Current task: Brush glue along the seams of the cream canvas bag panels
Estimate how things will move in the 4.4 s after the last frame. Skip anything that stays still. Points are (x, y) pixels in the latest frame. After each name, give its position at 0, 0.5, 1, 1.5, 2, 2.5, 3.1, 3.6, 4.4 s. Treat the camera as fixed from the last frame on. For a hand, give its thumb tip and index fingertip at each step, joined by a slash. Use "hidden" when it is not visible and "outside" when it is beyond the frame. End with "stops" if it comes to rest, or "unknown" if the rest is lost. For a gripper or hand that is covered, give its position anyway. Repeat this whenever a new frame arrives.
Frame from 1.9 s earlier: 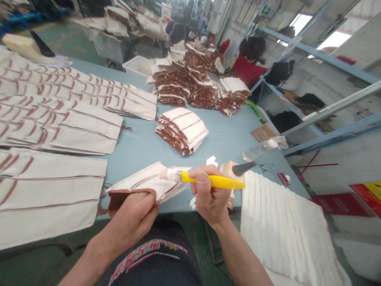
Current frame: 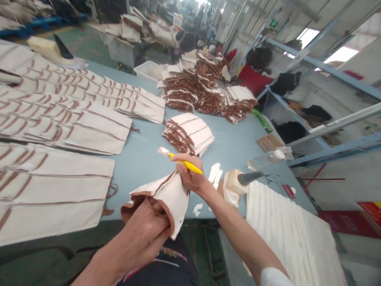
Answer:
yellow-handled glue brush: (180, 160) (205, 168) (220, 182) (210, 187) (196, 186) (239, 206) (206, 269) (220, 267) (218, 252)
cream canvas bag panel with brown trim: (161, 200) (169, 195) (151, 204) (157, 212) (158, 216) (159, 206) (166, 189) (161, 189) (164, 194)
left hand: (163, 222)/(176, 228) (145, 202)/(146, 195) (150, 189)/(148, 200) (150, 196)/(153, 194) (152, 206)/(149, 202) (151, 201)/(144, 221) (155, 208)/(156, 227) (153, 210)/(162, 219) (157, 214)/(159, 231)
right hand: (177, 162)/(168, 161) (200, 167)/(191, 161) (221, 176)/(205, 182) (198, 184)/(184, 183) (186, 178)/(177, 182) (237, 207)/(214, 202) (201, 264)/(186, 258) (201, 252)/(190, 253) (221, 247)/(200, 245)

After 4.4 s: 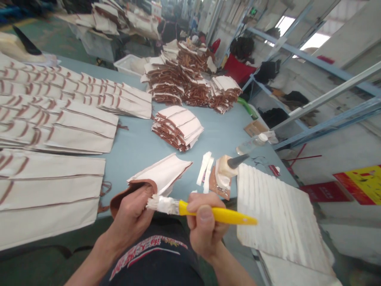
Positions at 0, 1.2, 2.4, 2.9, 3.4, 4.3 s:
yellow-handled glue brush: (201, 211) (185, 153) hidden (200, 178) (219, 178) (177, 228)
cream canvas bag panel with brown trim: (155, 179) (162, 178) (173, 184) (167, 186) (157, 172) (157, 173)
left hand: (149, 197)/(153, 211) (156, 176)/(151, 190) (157, 175)/(163, 181) (160, 176)/(165, 185) (154, 188)/(161, 196) (150, 193)/(157, 200)
right hand: (203, 206)/(187, 211) (184, 152)/(175, 149) unknown

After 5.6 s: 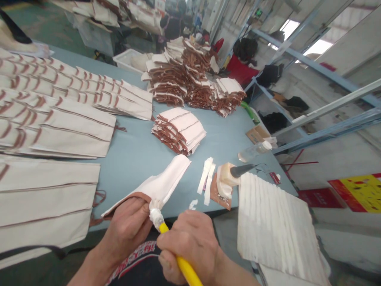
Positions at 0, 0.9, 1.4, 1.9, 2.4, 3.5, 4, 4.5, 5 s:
yellow-handled glue brush: (176, 251) (213, 240) (198, 188) (238, 169) (237, 168) (137, 137) (129, 110) (123, 86) (141, 77)
cream canvas bag panel with brown trim: (154, 187) (167, 186) (169, 204) (193, 197) (179, 199) (113, 172) (113, 142) (108, 114) (135, 101)
left hand: (149, 208)/(157, 216) (160, 204)/(169, 211) (158, 196)/(163, 193) (127, 175)/(151, 179) (103, 177)/(129, 184) unknown
right hand: (157, 258)/(155, 252) (215, 245)/(197, 242) (185, 190)/(183, 189) (223, 166)/(218, 173) (206, 160)/(203, 168) (131, 138)/(131, 139) (122, 111)/(123, 113) (117, 92)/(121, 89) (141, 80)/(140, 81)

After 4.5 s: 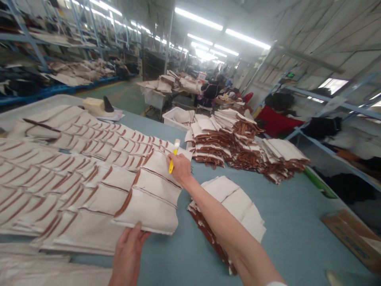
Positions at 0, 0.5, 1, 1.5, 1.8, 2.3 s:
yellow-handled glue brush: (174, 156) (190, 142) (188, 144) (202, 155) (236, 204) (249, 211)
cream canvas bag panel with brown trim: (152, 195) (180, 167) (180, 165) (181, 162) stops
left hand: (143, 220)/(141, 225) (176, 184)/(175, 188) (175, 178)/(176, 179) (179, 191)/(180, 192) (188, 214)/(190, 215) (190, 272)/(186, 269)
right hand: (167, 163)/(171, 158) (190, 145)/(188, 145) (189, 146)/(187, 146) (199, 160)/(197, 159) (227, 208)/(227, 203) (243, 214)/(239, 211)

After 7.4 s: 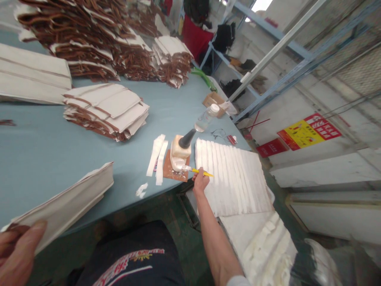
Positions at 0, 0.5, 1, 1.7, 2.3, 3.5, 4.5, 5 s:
yellow-handled glue brush: (198, 172) (198, 180) (138, 189) outside outside outside (35, 212) hidden
cream canvas bag panel with brown trim: hidden hidden (61, 214) outside outside outside (0, 231) outside
right hand: (198, 166)/(198, 168) (199, 176)/(199, 180) (141, 173)/(145, 183) outside/(7, 246) outside outside (18, 189)/(58, 203) unknown

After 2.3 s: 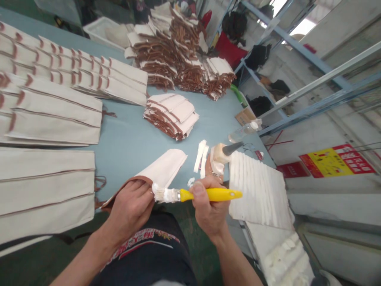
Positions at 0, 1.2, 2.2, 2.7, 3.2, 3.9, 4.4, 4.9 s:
yellow-handled glue brush: (196, 195) (206, 180) (231, 172) (238, 180) (234, 197) (232, 183) (233, 172) (238, 167)
cream canvas bag panel with brown trim: (150, 176) (158, 171) (186, 180) (191, 196) (188, 205) (199, 208) (202, 210) (204, 197)
left hand: (152, 192)/(157, 201) (162, 187)/(168, 193) (173, 179)/(166, 186) (181, 190)/(165, 198) (181, 197)/(167, 202) (192, 199)/(178, 200) (193, 200)/(181, 204) (186, 200)/(184, 197)
right hand: (196, 182)/(194, 194) (201, 168)/(201, 182) (241, 160)/(227, 171) (231, 180)/(223, 181) (225, 196)/(213, 195) (227, 186)/(215, 185) (232, 174)/(215, 171) (227, 167)/(216, 166)

